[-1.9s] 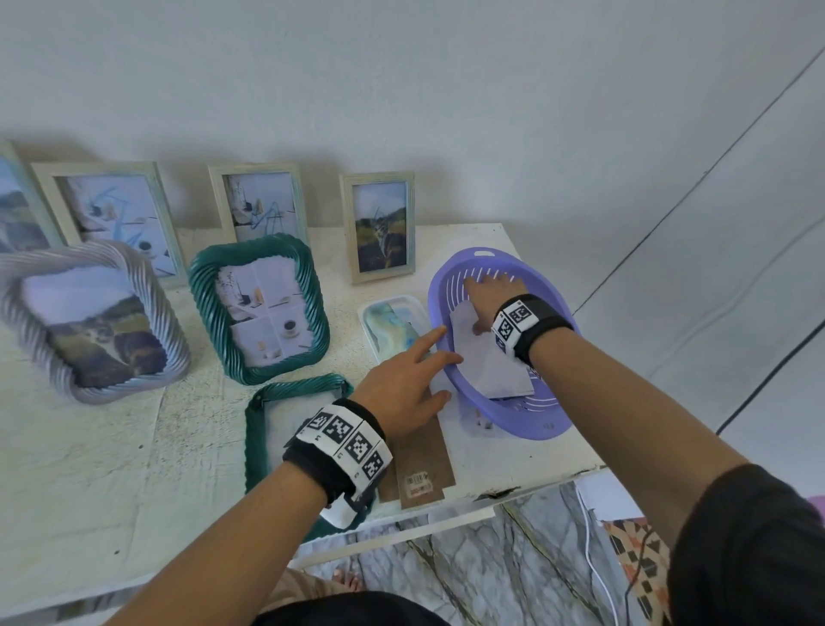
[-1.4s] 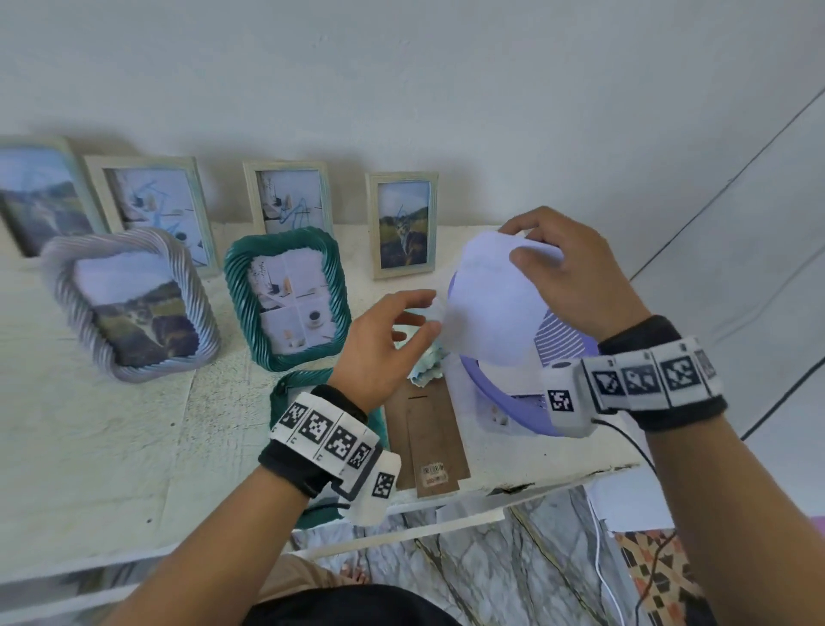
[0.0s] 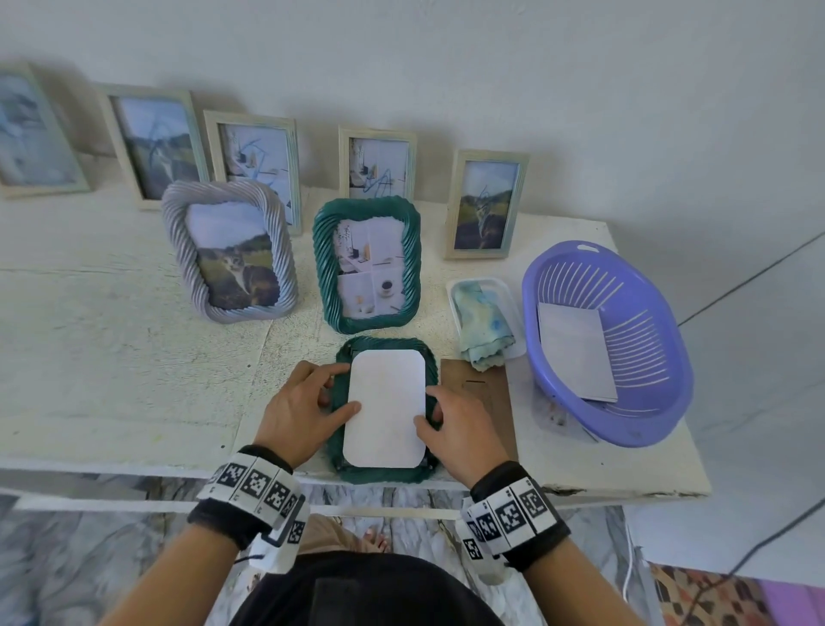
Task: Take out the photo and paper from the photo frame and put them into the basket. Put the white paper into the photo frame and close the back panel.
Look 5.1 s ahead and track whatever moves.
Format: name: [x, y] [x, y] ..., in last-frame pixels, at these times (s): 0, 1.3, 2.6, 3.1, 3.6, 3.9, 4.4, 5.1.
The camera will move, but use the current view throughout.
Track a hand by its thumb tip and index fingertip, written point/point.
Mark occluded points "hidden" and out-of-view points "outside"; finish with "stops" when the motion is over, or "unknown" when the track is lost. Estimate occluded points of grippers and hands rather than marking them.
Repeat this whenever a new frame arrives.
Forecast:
white-backed photo paper: [385, 408] [353, 411] [353, 411] [353, 411] hidden hidden hidden hidden
brown frame back panel: [480, 400] [484, 437] [377, 407] [386, 397] [378, 408] stops
left hand: [355, 404]/[346, 367] [339, 402]/[339, 378] [343, 412]/[351, 388] [344, 414]/[350, 389] [345, 416]/[351, 388] [344, 414]/[351, 387] [347, 413]/[351, 389] [390, 443]/[394, 414]
right hand: [420, 410]/[419, 398] [475, 443]/[508, 441] [365, 406]/[404, 384] [378, 397]/[413, 377] [363, 409]/[401, 387] [364, 409]/[400, 380] [365, 407]/[402, 367] [436, 433]/[436, 435]

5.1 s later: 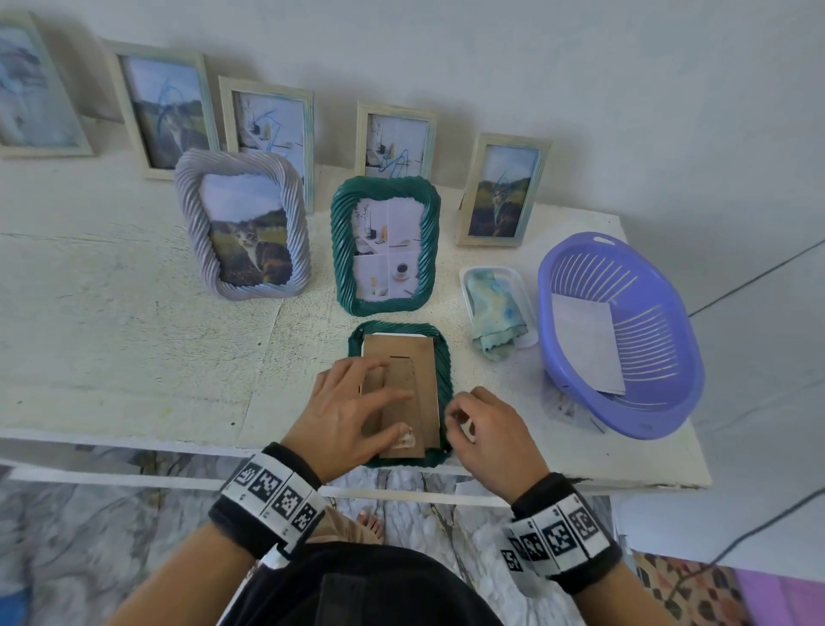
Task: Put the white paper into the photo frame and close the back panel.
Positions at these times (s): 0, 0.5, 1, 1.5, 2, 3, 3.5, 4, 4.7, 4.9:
left hand: [403, 426]/[406, 397] [404, 435]/[405, 409] [403, 435]/[406, 409] [403, 435]/[406, 409] [379, 410]/[391, 379] [351, 434]/[356, 372] [355, 434]/[360, 394] [356, 451]/[352, 443] [357, 440]/[348, 441] [358, 438]/[347, 442]
right hand: [448, 419]/[448, 420] [437, 456]/[451, 453] [441, 456]/[451, 454] [443, 449]/[447, 458] [410, 465]/[412, 433] [407, 468]/[406, 431] stops

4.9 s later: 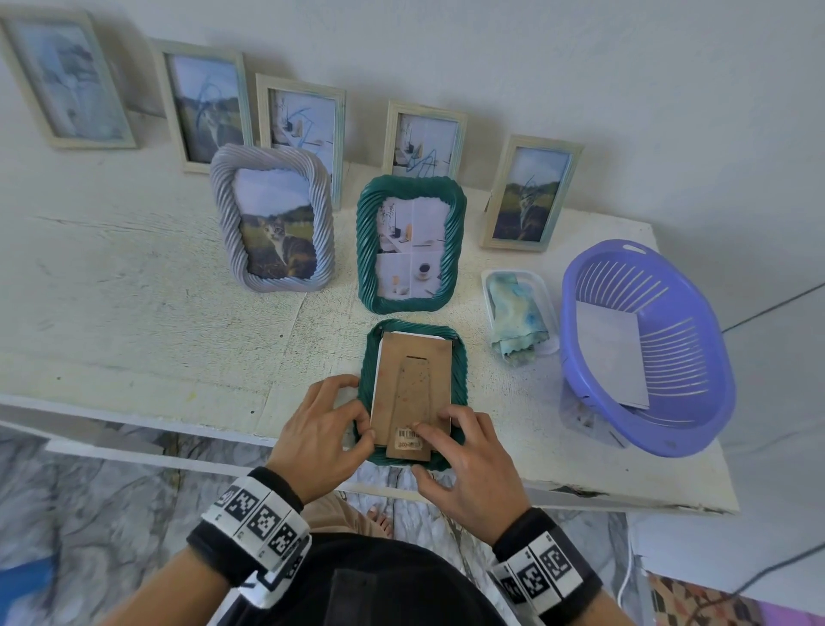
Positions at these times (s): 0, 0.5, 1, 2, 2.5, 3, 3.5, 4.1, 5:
left hand: [372, 435]/[361, 438] [367, 449]/[364, 447] [369, 443]/[359, 446] [428, 412]/[427, 377] [379, 350]/[375, 331] [381, 349]/[384, 337] [373, 358]/[370, 340] [403, 328]/[411, 311] [385, 398]/[388, 353]
right hand: [416, 471]/[419, 434] [415, 470]/[417, 433] [413, 473]/[416, 433] [462, 368]/[451, 343] [444, 381]/[439, 352] [447, 379]/[439, 353] [446, 379]/[439, 350] [429, 366]/[429, 334] [470, 362]/[478, 360]

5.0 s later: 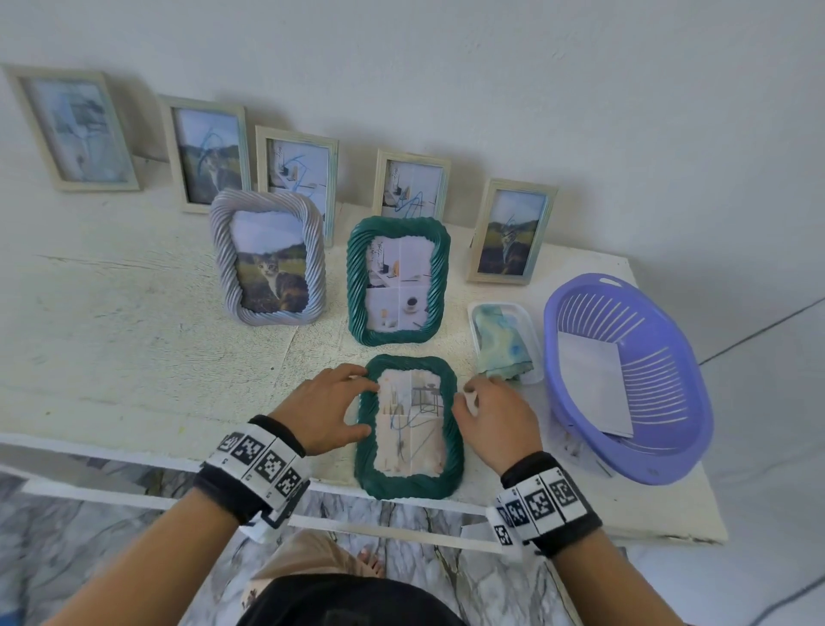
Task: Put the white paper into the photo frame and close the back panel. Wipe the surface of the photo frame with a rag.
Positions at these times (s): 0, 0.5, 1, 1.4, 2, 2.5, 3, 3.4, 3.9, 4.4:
light green stained rag: [500, 342] [488, 322] [427, 388] [404, 401] [410, 417] [398, 423] [406, 414] [415, 416] [434, 406] [435, 410]
left hand: [373, 429]/[377, 385] [375, 439]/[388, 366] [374, 441]/[389, 374] stops
right hand: [456, 392]/[464, 390] [490, 348]/[495, 319] [424, 396]/[422, 371] [399, 411]/[391, 397] [403, 394]/[395, 381] [403, 428]/[385, 417] [416, 411]/[399, 401] [423, 413]/[406, 403] [439, 400]/[431, 392] [438, 407]/[436, 404]

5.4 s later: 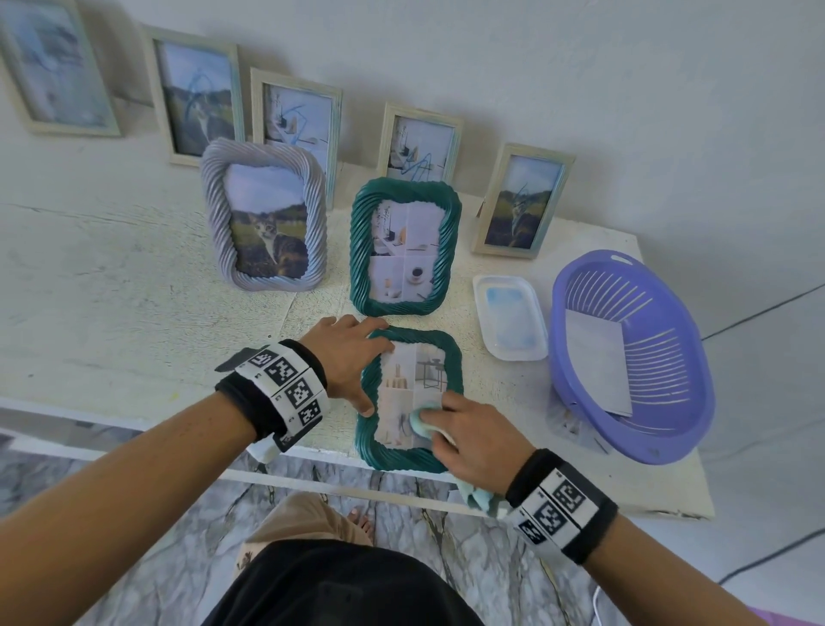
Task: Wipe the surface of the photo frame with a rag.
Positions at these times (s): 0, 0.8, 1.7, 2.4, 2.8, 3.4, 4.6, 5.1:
light green stained rag: [424, 423] [418, 442] [421, 412] [408, 435] [401, 447] [421, 438] [404, 410] [391, 442]
left hand: [373, 415]/[391, 346] [375, 414]/[393, 346] [375, 414]/[392, 345] [375, 415]/[391, 346] [375, 415]/[391, 346] [375, 412]/[393, 343] [374, 411]/[386, 331] [376, 410]/[387, 328]
right hand: [434, 432]/[418, 421] [425, 442]/[412, 433] [423, 405]/[412, 400] [414, 429]/[398, 424] [400, 441]/[384, 432] [429, 433]/[414, 431] [388, 375]/[386, 366] [398, 441]/[383, 430]

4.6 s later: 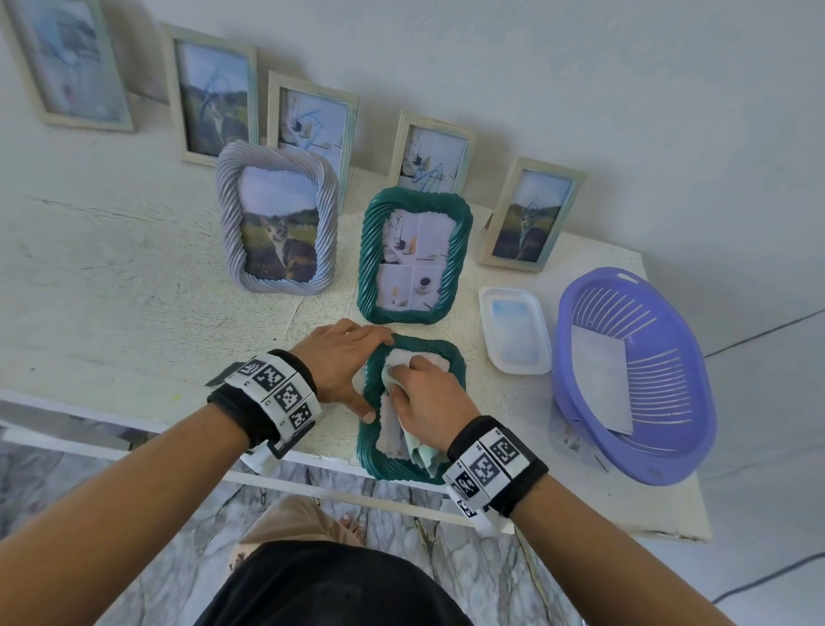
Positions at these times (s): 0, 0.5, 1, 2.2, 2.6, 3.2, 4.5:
green rope-pattern photo frame: [411, 408] [411, 408] [411, 408] [421, 406] [421, 379] [406, 346] [93, 170]
white-backed photo paper: [392, 419] [392, 419] [392, 419] [439, 412] [426, 388] [405, 346] [75, 166]
light green stained rag: [407, 419] [394, 452] [491, 295] [510, 327] stops
left hand: [377, 419]/[392, 338] [379, 419]/[392, 336] [381, 417]/[393, 336] [450, 414]/[407, 343] [445, 368]/[417, 316] [403, 357]/[371, 281] outside/[85, 139]
right hand: [393, 383]/[390, 374] [400, 451]/[385, 439] [492, 312]/[492, 284] [458, 384]/[453, 386] [438, 382]/[435, 362] [437, 352]/[427, 362] [111, 163]/[169, 113]

